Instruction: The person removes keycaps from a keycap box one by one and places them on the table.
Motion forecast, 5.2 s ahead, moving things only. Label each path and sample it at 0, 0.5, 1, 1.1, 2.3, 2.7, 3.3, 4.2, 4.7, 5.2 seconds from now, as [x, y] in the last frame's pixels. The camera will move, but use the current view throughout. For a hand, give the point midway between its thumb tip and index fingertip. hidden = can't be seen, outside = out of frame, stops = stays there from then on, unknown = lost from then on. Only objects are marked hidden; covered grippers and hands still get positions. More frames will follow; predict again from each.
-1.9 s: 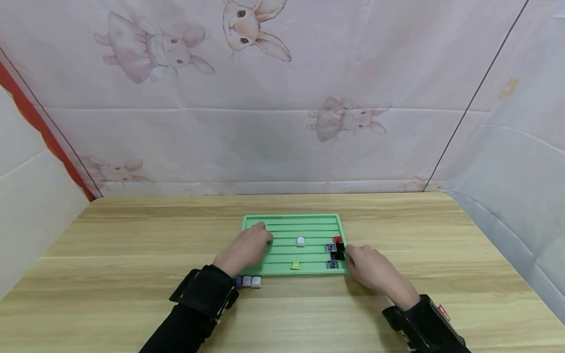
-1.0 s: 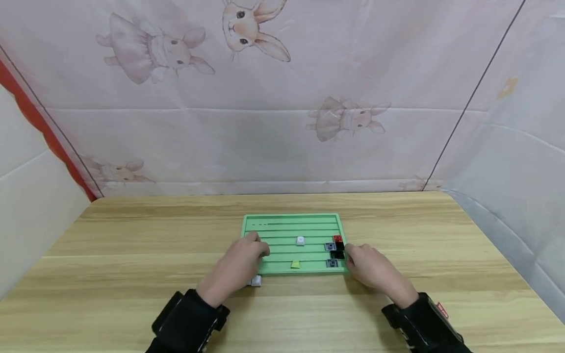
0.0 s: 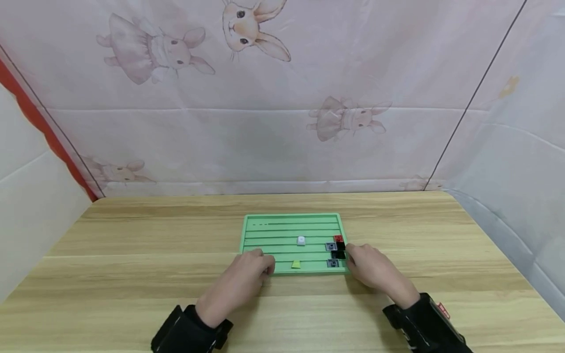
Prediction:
gray keycap: hidden [270, 291] [270, 290] [270, 290] [275, 288] [274, 285] [271, 281] [266, 279] stops
left hand: [265, 275] [268, 290] [266, 285] [269, 285] [273, 286] [272, 283] [267, 277] [258, 282] [251, 274] [242, 266]

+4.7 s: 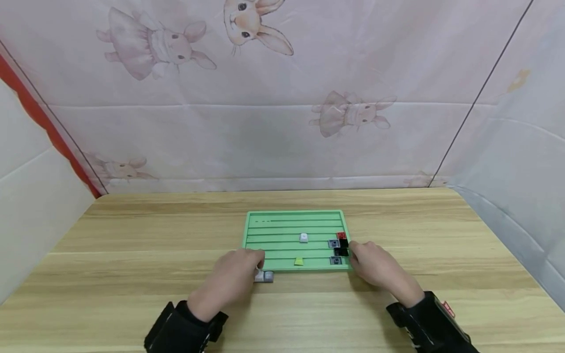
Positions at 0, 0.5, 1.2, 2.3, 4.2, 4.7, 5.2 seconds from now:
left hand: [253, 271] [244, 264] [248, 266] [290, 259] [297, 261] stops

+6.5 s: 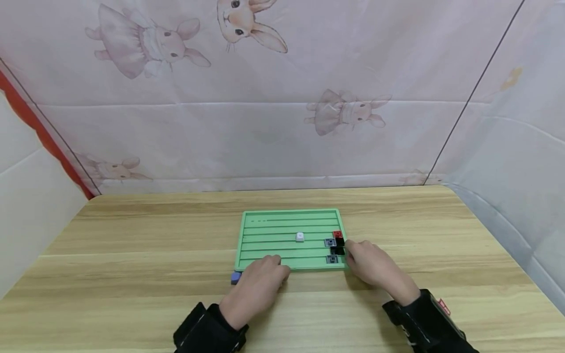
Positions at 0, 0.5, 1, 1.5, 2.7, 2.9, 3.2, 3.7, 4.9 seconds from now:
left hand: [277, 279] [271, 274] [271, 275] [270, 276] [244, 257] [235, 259] [234, 262] stops
right hand: [343, 257] [343, 257] [343, 258] [343, 257] [343, 257] [343, 257] [343, 257] [343, 258] [327, 242]

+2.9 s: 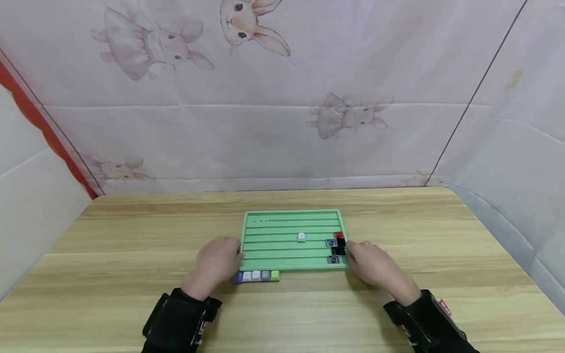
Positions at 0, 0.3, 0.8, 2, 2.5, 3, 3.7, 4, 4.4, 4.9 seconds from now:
right hand: [344, 258] [344, 258] [344, 258] [328, 242] [306, 232] [301, 232] [296, 234] stops

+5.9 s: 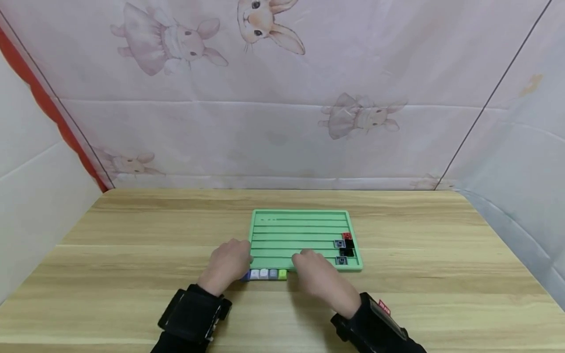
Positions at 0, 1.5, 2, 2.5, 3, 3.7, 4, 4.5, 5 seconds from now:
right hand: [299, 274] [297, 275] [296, 274] [290, 275] [289, 273] [299, 265] [309, 255] [331, 250] [339, 253]

